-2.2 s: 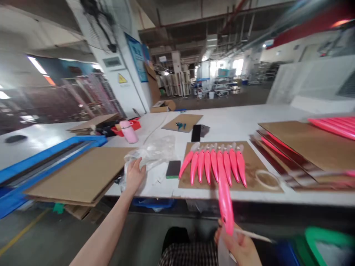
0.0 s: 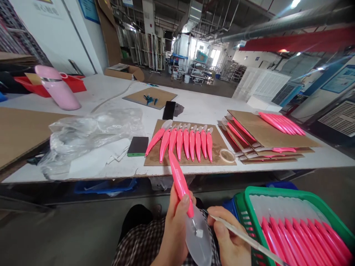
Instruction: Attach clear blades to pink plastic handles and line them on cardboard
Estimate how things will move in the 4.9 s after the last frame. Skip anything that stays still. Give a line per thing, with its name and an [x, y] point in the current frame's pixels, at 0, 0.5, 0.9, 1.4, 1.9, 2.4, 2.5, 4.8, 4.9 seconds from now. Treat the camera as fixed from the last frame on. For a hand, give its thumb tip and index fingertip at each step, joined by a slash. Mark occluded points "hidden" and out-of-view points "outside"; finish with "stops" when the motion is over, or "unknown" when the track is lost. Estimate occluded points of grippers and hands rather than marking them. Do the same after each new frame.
thin tape-wrapped scraper knife: [246, 237] [236, 223] [232, 220] [230, 220] [232, 222] [232, 222] [232, 223] [231, 247] [231, 247]
left hand: [190, 193]/[190, 189] [190, 191]/[188, 186] [187, 194]/[189, 194] [188, 196]/[188, 191] [189, 195]/[190, 195] [189, 195]/[190, 194] [189, 195]/[190, 193] [189, 200]/[187, 191] [190, 201]/[187, 191]
right hand: [216, 221]/[209, 216] [210, 214]/[206, 212] [206, 213]/[202, 214] [204, 212]/[201, 213] [207, 213]/[202, 212] [208, 212]/[202, 211] [207, 213]/[202, 213] [205, 230]/[201, 230] [205, 232]/[201, 232]

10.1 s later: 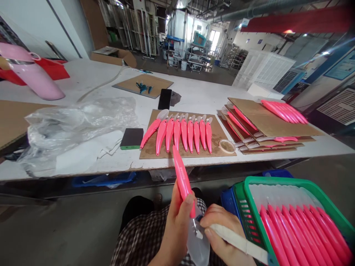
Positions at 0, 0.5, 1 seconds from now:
pink plastic lure with clear blade: [186, 194] [181, 192] [164, 187]
thin tape-wrapped scraper knife: [234, 239] [263, 212] [239, 144]
left hand: [191, 193]/[188, 185] [185, 189]/[187, 193] [170, 185]/[167, 181]
right hand: [204, 228]/[201, 229] [239, 197]/[235, 189] [230, 145]/[229, 155]

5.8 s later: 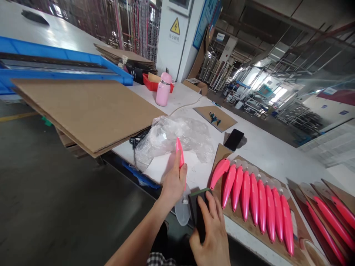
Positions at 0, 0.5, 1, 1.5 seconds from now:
black and green sanding sponge: [200, 209] [200, 216] [200, 202] [202, 204]
right hand: [203, 236]/[198, 202] [204, 237]/[197, 203] [205, 230]/[197, 199] [206, 222]/[199, 194]

